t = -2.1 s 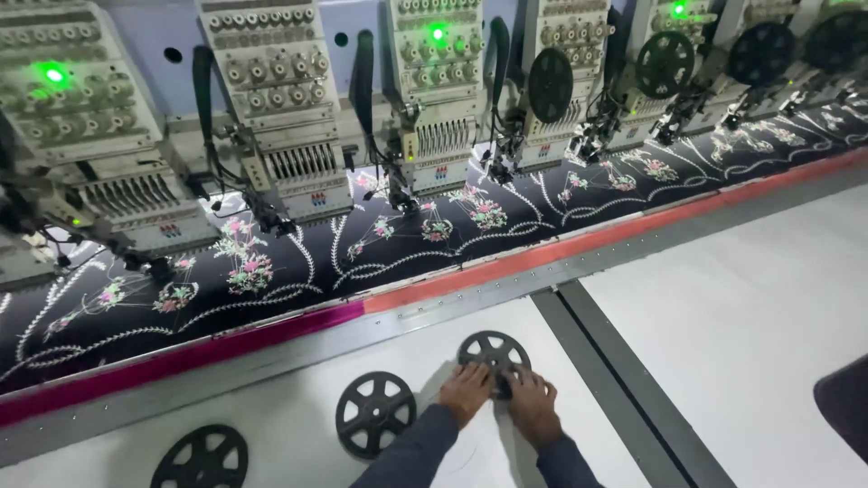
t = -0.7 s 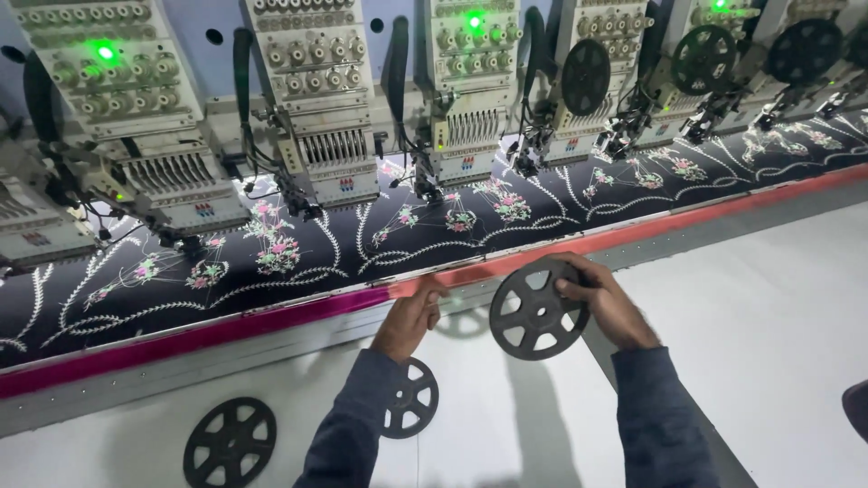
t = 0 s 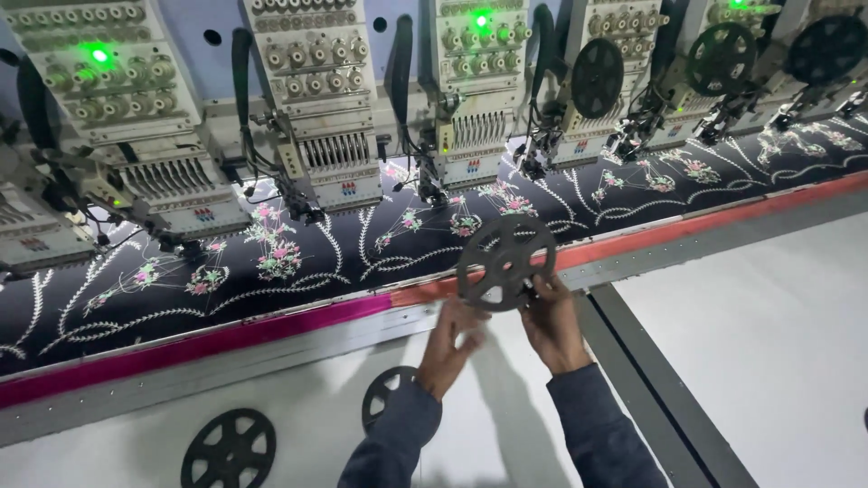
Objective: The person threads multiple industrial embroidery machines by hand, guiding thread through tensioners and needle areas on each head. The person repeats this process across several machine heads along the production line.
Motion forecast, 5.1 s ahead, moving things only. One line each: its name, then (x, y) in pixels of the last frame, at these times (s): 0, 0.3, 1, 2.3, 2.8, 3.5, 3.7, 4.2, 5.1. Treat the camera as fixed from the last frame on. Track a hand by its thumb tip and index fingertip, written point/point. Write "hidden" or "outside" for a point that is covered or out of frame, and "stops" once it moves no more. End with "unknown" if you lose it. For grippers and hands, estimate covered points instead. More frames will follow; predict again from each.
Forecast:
black six-spoke sequin reel: (506, 264) (489, 282) (507, 273) (475, 279) (496, 238) (475, 240) (461, 241) (480, 226) (428, 153)
left hand: (486, 332)/(466, 294) (453, 298)/(456, 282) (454, 306)/(461, 318) (446, 298)/(445, 293) (442, 299)/(462, 317) (412, 260)/(413, 249) (442, 267)/(444, 262) (427, 271)/(444, 285) (425, 163)/(424, 168)
right hand: (530, 270)/(531, 256) (515, 290)/(525, 265) (534, 260)/(532, 256) (494, 266)/(492, 245) (514, 233)/(503, 230) (488, 266)/(495, 258) (478, 265)/(487, 251) (496, 233)/(497, 230) (457, 129)/(469, 113)

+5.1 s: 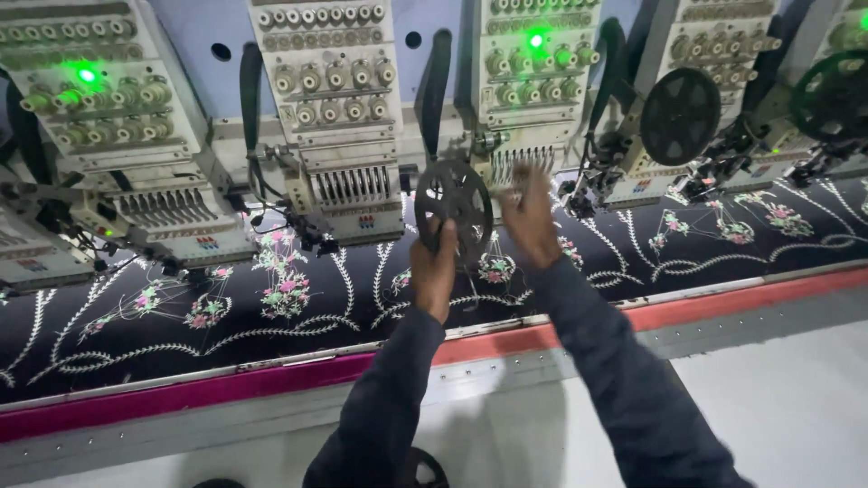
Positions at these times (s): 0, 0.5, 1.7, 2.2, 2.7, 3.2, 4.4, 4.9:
black six-spoke sequin reel: (454, 214) (450, 145) (476, 137) (486, 136) stops
left hand: (449, 226)/(449, 226) (450, 155)/(441, 157) (464, 149)/(460, 130) (480, 136)/(473, 137) (480, 200)/(487, 200) (498, 261)/(505, 254) (469, 277)/(469, 265) (463, 264)/(465, 258)
right hand: (493, 186)/(509, 165) (471, 142)/(469, 131) (466, 112)/(475, 108) (475, 96)/(483, 104) (540, 132)/(524, 124) (480, 236)/(473, 227) (467, 279)/(465, 275) (456, 231)/(467, 228)

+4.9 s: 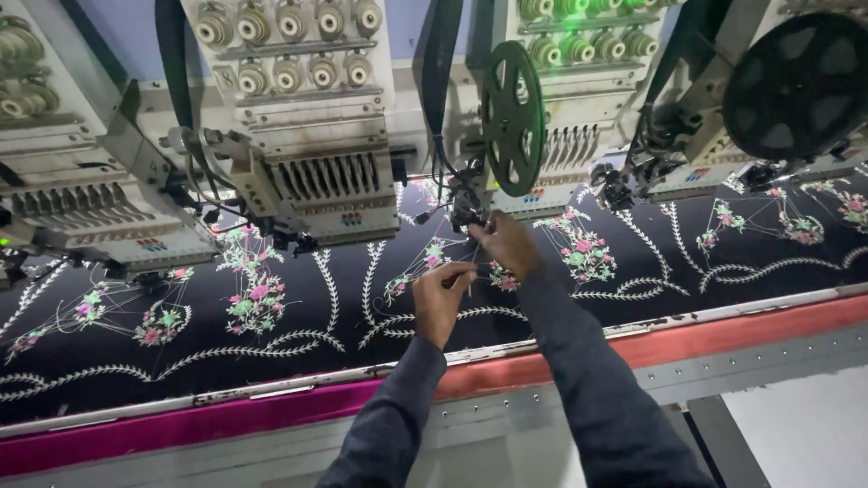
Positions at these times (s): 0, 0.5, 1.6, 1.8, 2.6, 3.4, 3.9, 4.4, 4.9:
left hand: (474, 273)/(477, 267) (446, 254)/(444, 247) (446, 271)/(443, 264) (448, 272)/(445, 264) (442, 231)/(435, 226) (446, 227)/(439, 223) stops
right hand: (466, 228)/(479, 222) (450, 201)/(468, 217) (446, 282)/(444, 278) (451, 282)/(448, 280) (471, 250)/(470, 254) stops

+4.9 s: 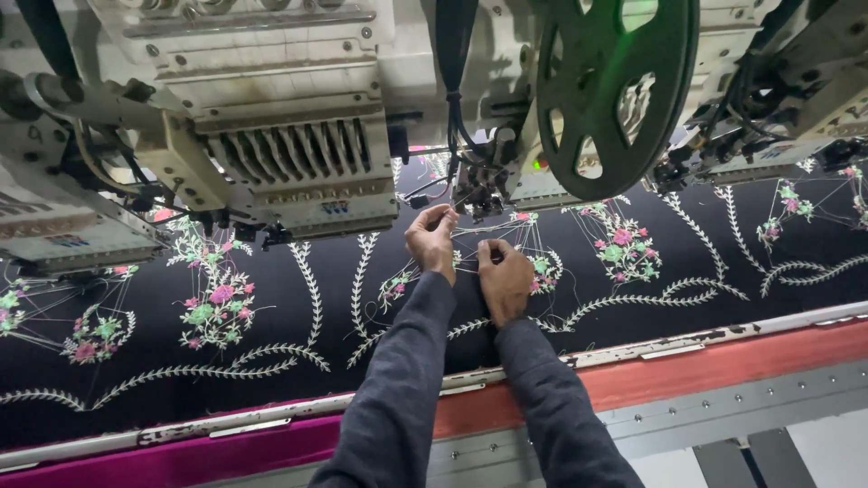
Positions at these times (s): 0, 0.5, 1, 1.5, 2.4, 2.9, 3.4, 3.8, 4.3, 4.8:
right hand: (481, 241)/(480, 244) (482, 242)/(481, 244) (483, 243)/(481, 245) (482, 243)/(480, 245) (482, 242)/(479, 244) (483, 243)/(479, 245) (477, 228)/(483, 224) stops

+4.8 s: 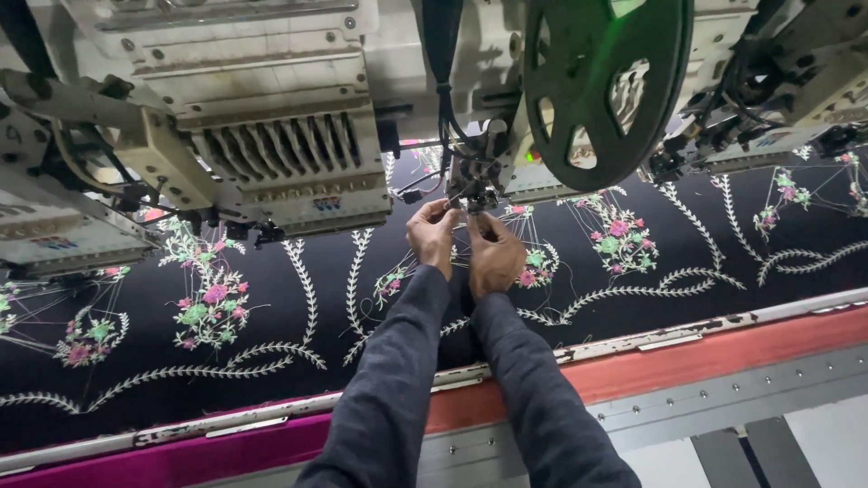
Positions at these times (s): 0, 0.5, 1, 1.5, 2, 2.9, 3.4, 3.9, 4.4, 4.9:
left hand: (464, 211)/(453, 199) (467, 209)/(455, 199) (467, 211)/(447, 200) (466, 209)/(449, 202) (466, 208)/(456, 196) (467, 212)/(445, 196) (467, 212)/(447, 197) (469, 210)/(448, 199) (467, 216)/(444, 199) (475, 224)/(475, 220)
right hand: (466, 218)/(476, 214) (465, 215)/(477, 213) (466, 215)/(478, 212) (465, 215)/(477, 213) (463, 215)/(475, 212) (471, 216)/(478, 212) (478, 217)/(479, 214) (489, 224)/(494, 206) (483, 224)/(482, 206) (489, 225)/(486, 205)

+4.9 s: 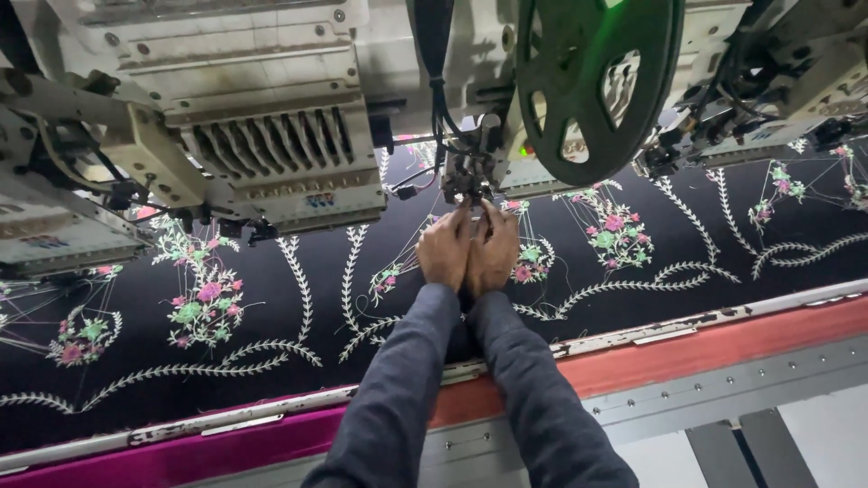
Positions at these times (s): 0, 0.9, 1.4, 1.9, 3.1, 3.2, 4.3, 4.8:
left hand: (470, 217)/(470, 213) (470, 220)/(472, 206) (470, 222)/(474, 208) (468, 222)/(471, 202) outside/(392, 458) outside/(393, 482) outside outside
right hand: (484, 218)/(481, 198) (478, 225)/(475, 201) (482, 230)/(492, 193) (494, 224)/(492, 213) (440, 408)/(435, 381) (431, 459)/(426, 458) outside outside/(313, 432)

